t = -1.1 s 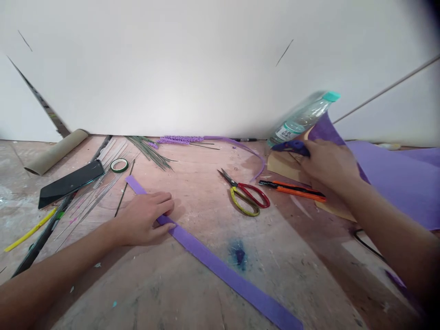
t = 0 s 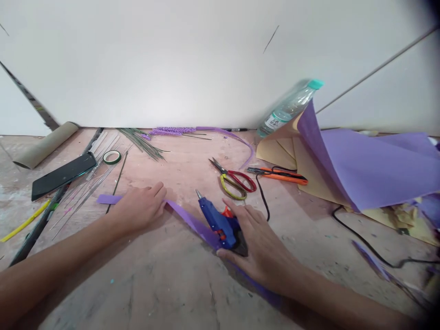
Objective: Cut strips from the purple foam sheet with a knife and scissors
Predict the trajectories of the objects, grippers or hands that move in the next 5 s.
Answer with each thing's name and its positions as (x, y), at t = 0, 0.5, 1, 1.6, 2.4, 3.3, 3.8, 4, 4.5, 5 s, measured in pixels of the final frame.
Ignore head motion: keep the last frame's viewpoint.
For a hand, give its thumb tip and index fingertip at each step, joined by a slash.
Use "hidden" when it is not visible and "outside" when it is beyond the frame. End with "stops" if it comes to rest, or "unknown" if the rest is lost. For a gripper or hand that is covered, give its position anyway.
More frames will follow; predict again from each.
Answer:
long flat purple foam strip: (189, 220) (192, 208) (222, 296) (221, 276) (247, 256) (213, 272) (247, 256) (237, 270) (215, 262) (215, 262)
blue hot glue gun: (221, 225) (242, 195) (207, 204) (198, 176) (209, 196) (202, 189) (207, 187) (204, 197) (212, 222) (213, 231)
left hand: (162, 200)/(159, 202) (171, 215)/(169, 214) (190, 304)/(200, 300) (198, 288)/(212, 276) (261, 319)/(282, 287) (289, 298)/(301, 264) (241, 299)/(247, 259) (206, 296)/(223, 276) (162, 213)/(161, 227) (167, 217)/(173, 223)
right hand: (217, 244)/(222, 199) (245, 197)/(232, 181) (208, 205)/(202, 200) (195, 179)/(194, 172) (216, 202)/(209, 198) (210, 191)/(205, 192) (211, 186)/(217, 187) (217, 195)/(209, 191) (210, 220)/(206, 209) (210, 227)/(208, 215)

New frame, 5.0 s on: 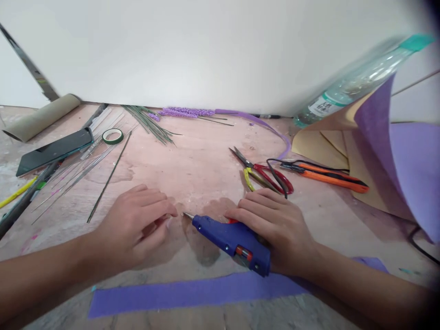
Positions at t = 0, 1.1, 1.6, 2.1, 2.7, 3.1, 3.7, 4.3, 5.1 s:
blue hot glue gun: (232, 241) (248, 192) (244, 193) (240, 194) (236, 195) (233, 194) (229, 196) (233, 198) (233, 196)
left hand: (170, 215)/(177, 222) (170, 218)/(178, 224) (171, 225)/(187, 220) (175, 221)/(176, 223) (167, 225)/(158, 242) (161, 218)/(141, 237) (144, 163)/(127, 93) (180, 249)/(179, 250) (183, 253)/(201, 222)
right hand: (229, 236)/(225, 218) (243, 196)/(240, 184) (239, 196)/(237, 185) (238, 198)/(235, 186) (236, 199)/(231, 187) (233, 199)/(229, 188) (235, 201)/(227, 190) (236, 200)/(231, 188) (239, 202)/(231, 188)

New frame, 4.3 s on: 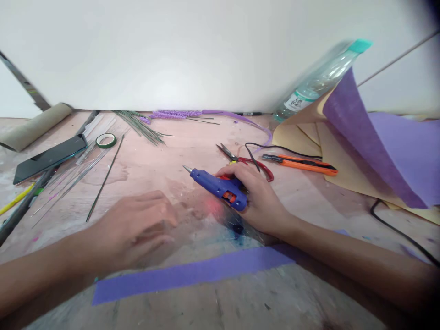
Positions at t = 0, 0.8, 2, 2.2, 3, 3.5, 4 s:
left hand: (173, 234)/(173, 236) (177, 240)/(192, 212) (164, 212)/(171, 217) (164, 207)/(170, 211) (154, 216)/(154, 219) (141, 181)/(130, 197) (169, 118)/(176, 91)

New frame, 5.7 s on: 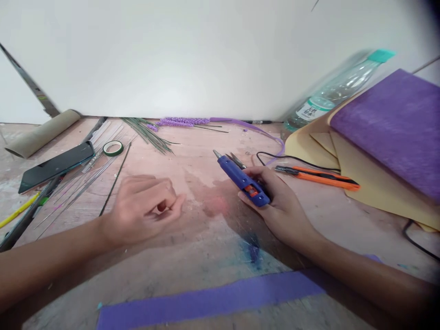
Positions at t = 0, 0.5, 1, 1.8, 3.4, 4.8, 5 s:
long flat purple foam strip: (237, 294) (237, 294) (237, 294) (237, 294) (237, 294) (241, 308) (245, 299)
blue hot glue gun: (243, 180) (242, 181) (242, 181) (240, 182) (251, 163) (281, 158) (291, 165)
left hand: (184, 191)/(162, 215) (182, 198)/(182, 202) (177, 207)/(173, 214) (182, 206)/(176, 205) (244, 150)/(249, 115) (276, 311)/(300, 299) outside/(282, 304)
right hand: (240, 190)/(240, 177) (239, 191)/(241, 180) (238, 192)/(241, 180) (238, 191)/(238, 180) (248, 177)/(250, 168) (275, 173)/(277, 160) (291, 181)/(284, 165)

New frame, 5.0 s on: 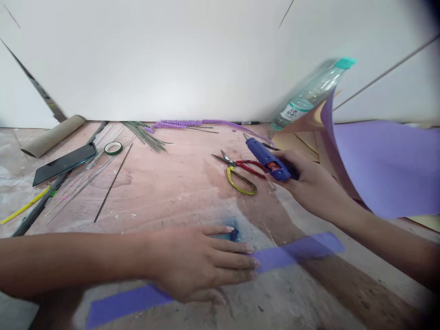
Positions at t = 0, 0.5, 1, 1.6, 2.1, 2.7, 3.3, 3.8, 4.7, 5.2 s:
long flat purple foam strip: (223, 270) (231, 268) (193, 231) (163, 237) (163, 244) (175, 214) (178, 226) (183, 211) (183, 222) (183, 222)
blue hot glue gun: (268, 159) (245, 164) (266, 144) (273, 158) (274, 167) (264, 169) (248, 172) (229, 175) (229, 181) (229, 181)
scissors with red and yellow handles: (239, 171) (239, 171) (239, 171) (239, 171) (239, 171) (239, 171) (239, 171) (239, 171) (265, 155) (279, 173)
left hand: (232, 304)/(254, 275) (248, 292)/(232, 257) (198, 240)/(193, 229) (184, 218)/(189, 218) (218, 232)/(227, 198) (188, 160)/(184, 145) (186, 212)/(178, 177) (189, 290)/(213, 239) (160, 209)/(173, 195) (166, 220)/(178, 205)
right hand: (268, 173)/(263, 160) (238, 173)/(247, 165) (264, 156)/(263, 146) (255, 169)/(256, 160) (253, 176)/(255, 167) (250, 176)/(253, 170) (247, 183)/(242, 171) (240, 186)/(223, 167) (267, 165)/(275, 163) unknown

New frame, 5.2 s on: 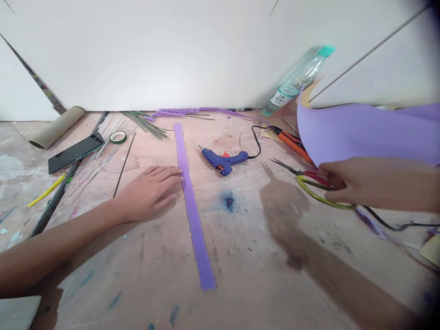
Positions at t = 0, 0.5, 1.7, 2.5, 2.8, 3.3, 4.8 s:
long flat purple foam strip: (190, 197) (191, 198) (196, 170) (189, 175) (194, 178) (185, 190) (200, 203)
scissors with red and yellow handles: (267, 152) (287, 183) (234, 174) (220, 173) (212, 136) (201, 62) (167, 109)
left hand: (176, 195)/(185, 182) (195, 182)/(182, 174) (191, 170)/(214, 162) (201, 196)/(195, 208) (210, 211)/(196, 230) (193, 181)/(193, 204) unknown

